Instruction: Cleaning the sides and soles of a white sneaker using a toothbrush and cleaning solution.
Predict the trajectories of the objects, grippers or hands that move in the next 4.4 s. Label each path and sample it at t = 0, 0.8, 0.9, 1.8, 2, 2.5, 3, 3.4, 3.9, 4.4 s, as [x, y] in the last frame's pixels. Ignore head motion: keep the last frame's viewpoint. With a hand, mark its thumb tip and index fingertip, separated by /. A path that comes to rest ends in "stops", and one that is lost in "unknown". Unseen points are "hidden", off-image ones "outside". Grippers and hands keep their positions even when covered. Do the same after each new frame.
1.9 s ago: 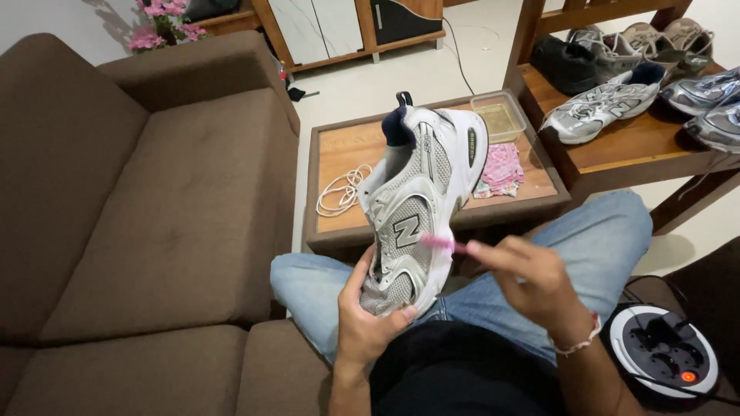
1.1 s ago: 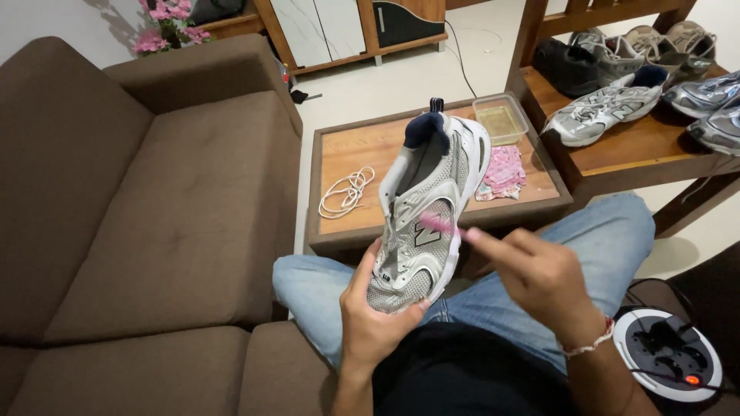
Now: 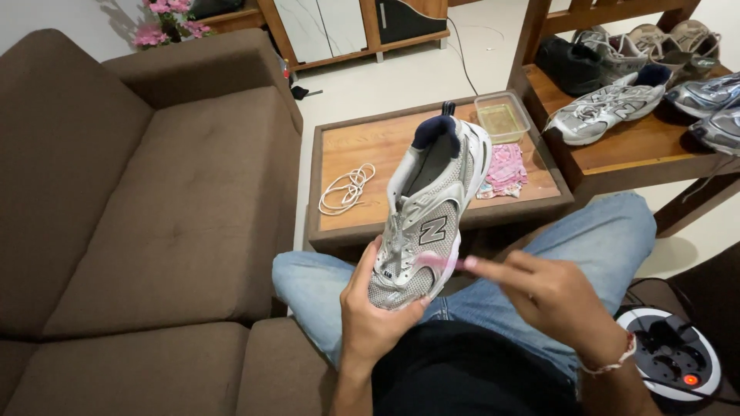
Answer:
white New Balance sneaker without laces: [425, 211] [418, 206] [416, 205] [424, 212] [420, 205] [424, 207] [426, 211] [420, 205] [380, 207] [347, 219]
pink toothbrush: [458, 263] [468, 252] [456, 276] [490, 208] [469, 215] [477, 200] [505, 155] [504, 155] [518, 145] [507, 136]
left hand: [425, 297]/[376, 239] [414, 299]/[378, 239] [412, 299]/[377, 239] [419, 308]/[386, 244] [418, 302]/[386, 242] [421, 301]/[389, 240] [422, 301]/[387, 239] [416, 295]/[382, 240] [414, 278]/[398, 244] [388, 272]/[371, 250]
right hand: [500, 276]/[472, 257] [496, 269]/[479, 248] [486, 283]/[466, 264] [502, 229]/[493, 208] [486, 236]/[474, 219] [499, 219]/[489, 201] [517, 188]/[507, 168] [513, 183]/[507, 159] [518, 158]/[519, 143] [510, 148]/[505, 137]

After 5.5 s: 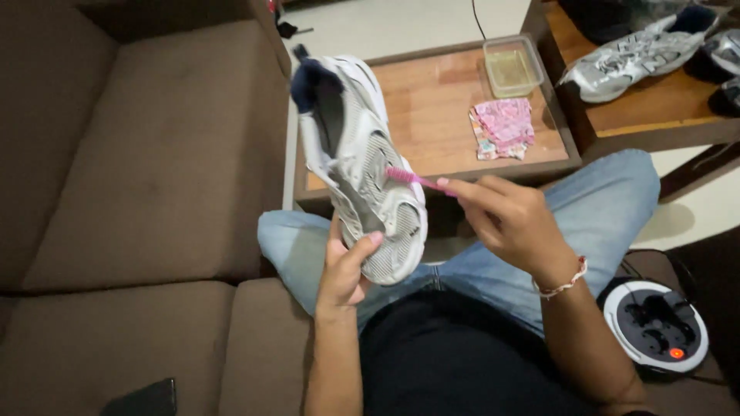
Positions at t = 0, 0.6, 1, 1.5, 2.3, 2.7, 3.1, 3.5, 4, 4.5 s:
white New Balance sneaker without laces: [361, 170] [392, 203] [380, 221] [349, 210] [346, 197] [336, 197] [320, 177] [311, 187] [305, 199] [313, 202]
pink toothbrush: [429, 184] [447, 220] [431, 216] [440, 253] [449, 234] [431, 248] [434, 260] [443, 231] [429, 251] [446, 218]
left hand: [379, 229]/[348, 193] [373, 197]/[426, 177] [340, 210]/[391, 175] [314, 203]/[360, 164] [299, 204]/[335, 161] [290, 188]/[320, 146] [285, 189]/[310, 146] [285, 206]/[302, 160] [288, 222]/[320, 179] [290, 223]/[314, 178]
right hand: [459, 201]/[439, 189] [474, 235]/[450, 219] [470, 232]/[438, 221] [480, 259]/[450, 242] [479, 255]/[459, 232] [464, 262]/[439, 246] [471, 277]/[446, 257] [473, 256]/[453, 232] [467, 267]/[443, 243] [474, 247]/[456, 220]

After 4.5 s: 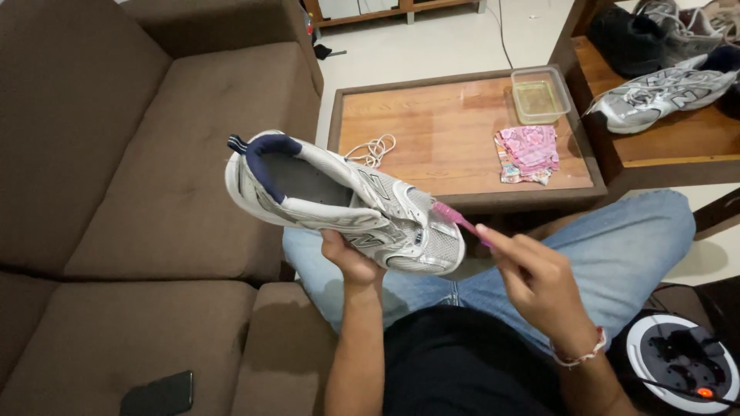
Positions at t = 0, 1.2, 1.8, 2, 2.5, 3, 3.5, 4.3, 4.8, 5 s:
white New Balance sneaker without laces: [345, 206] [368, 207] [369, 205] [374, 205] [371, 206] [373, 212] [380, 216] [370, 204] stops
pink toothbrush: [469, 228] [471, 228] [476, 233] [509, 207] [492, 213] [486, 219] [509, 200] [466, 234] [505, 207] [475, 226]
left hand: [323, 223]/[347, 184] [365, 229]/[349, 190] [366, 236]/[350, 183] [359, 237]/[354, 180] [368, 233]/[349, 187] [363, 239]/[350, 191] [378, 239]/[361, 193] [360, 227]/[352, 191] stops
right hand: [495, 257]/[479, 230] [481, 258]/[480, 226] [486, 263]/[486, 235] [505, 256]/[511, 225] [501, 254]/[501, 223] [503, 256]/[503, 225] [511, 246]/[510, 216] [483, 265]/[478, 235] [502, 251]/[502, 223] [489, 258]/[487, 229]

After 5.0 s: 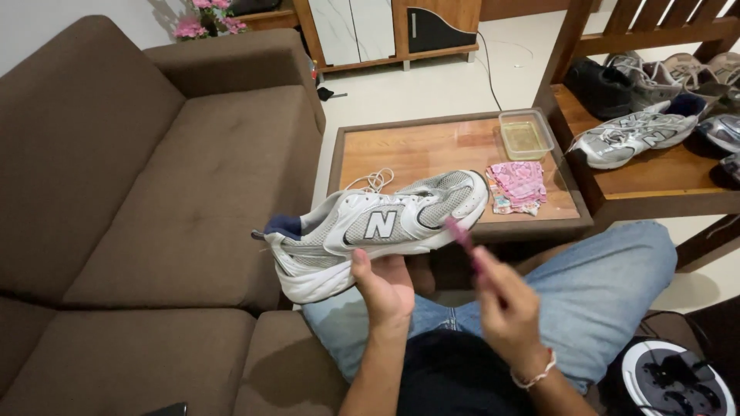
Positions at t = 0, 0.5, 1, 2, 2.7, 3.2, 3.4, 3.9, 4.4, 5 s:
white New Balance sneaker without laces: [371, 231] [386, 234] [388, 238] [408, 243] [409, 240] [386, 248] [375, 250] [356, 246] stops
pink toothbrush: [469, 248] [461, 247] [446, 266] [449, 243] [433, 271] [480, 238] [465, 262] [477, 260] [483, 252] [474, 260]
left hand: [359, 250]/[356, 217] [380, 252]/[362, 221] [393, 255]/[363, 225] [417, 255]/[400, 242] [419, 253]/[395, 227] [397, 269]/[362, 231] [383, 271]/[354, 230] [356, 271]/[341, 225] [343, 269]/[335, 224] [342, 272]/[339, 223]
right hand: [484, 279]/[481, 252] [475, 280]/[471, 252] [464, 295]/[454, 266] [461, 284]/[454, 253] [454, 300]/[445, 269] [487, 279]/[483, 247] [482, 292]/[476, 262] [492, 287]/[486, 258] stops

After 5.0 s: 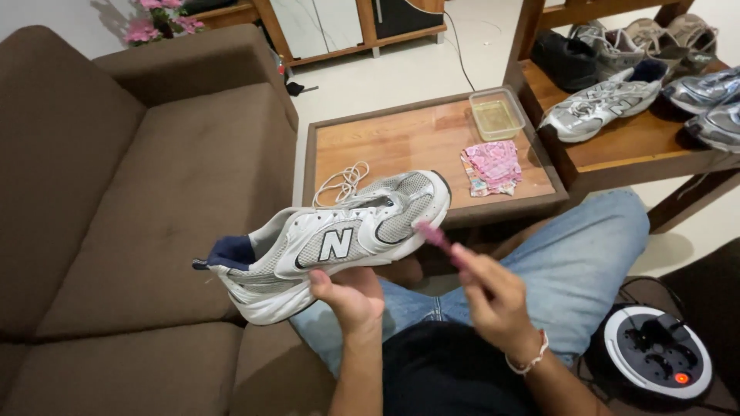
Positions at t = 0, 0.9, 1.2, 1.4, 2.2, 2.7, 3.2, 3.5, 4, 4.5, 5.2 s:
white New Balance sneaker without laces: [327, 244] [342, 244] [351, 238] [359, 236] [334, 221] [369, 243] [370, 252] [373, 252] [375, 252] [374, 251] [364, 218]
pink toothbrush: [446, 248] [495, 225] [499, 232] [503, 214] [489, 178] [494, 121] [488, 120] [488, 117] [487, 120] [489, 117] [480, 112]
left hand: [312, 277]/[307, 226] [329, 280]/[331, 225] [339, 272]/[343, 219] [345, 270]/[344, 224] [321, 234]/[319, 210] [348, 247]/[356, 235] [348, 251]/[357, 242] [351, 251]/[359, 242] [353, 250]/[362, 240] [354, 250]/[362, 241] [335, 218]/[352, 209]
right hand: [465, 273]/[457, 248] [503, 264]/[496, 236] [512, 264]/[504, 237] [511, 260]/[507, 232] [497, 210]/[494, 186] [497, 140]/[492, 122] [491, 132]/[488, 119] [490, 133]/[487, 119] [489, 132]/[489, 120] [495, 131]/[489, 118] [482, 136]/[485, 114]

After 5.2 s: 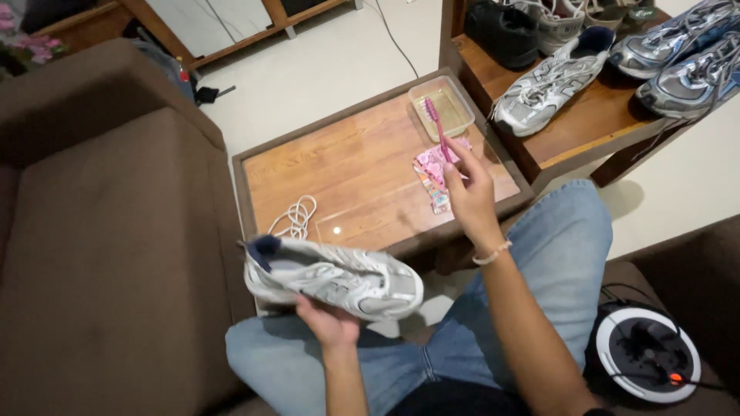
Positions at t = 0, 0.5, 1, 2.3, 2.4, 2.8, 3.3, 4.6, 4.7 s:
white New Balance sneaker without laces: [332, 278] [262, 320] [211, 379] [275, 337] [281, 334] [324, 313] [348, 316] [389, 283] [391, 282]
pink toothbrush: [442, 136] [420, 306] [408, 352] [424, 312] [432, 305] [396, 352] [409, 326] [401, 348] [389, 357]
left hand: [298, 296]/[314, 266] [202, 391]/[226, 303] outside/[150, 311] [265, 396]/[236, 314] [272, 391]/[246, 316] [312, 361]/[285, 307] [349, 352]/[298, 310] [353, 355]/[389, 290] [343, 360]/[384, 285]
right hand: [450, 165]/[448, 137] [452, 333]/[429, 309] [448, 377]/[423, 353] [446, 353]/[436, 327] [449, 348]/[442, 320] [432, 377]/[418, 354] [438, 366]/[426, 338] [429, 385]/[415, 360] [425, 392]/[409, 372]

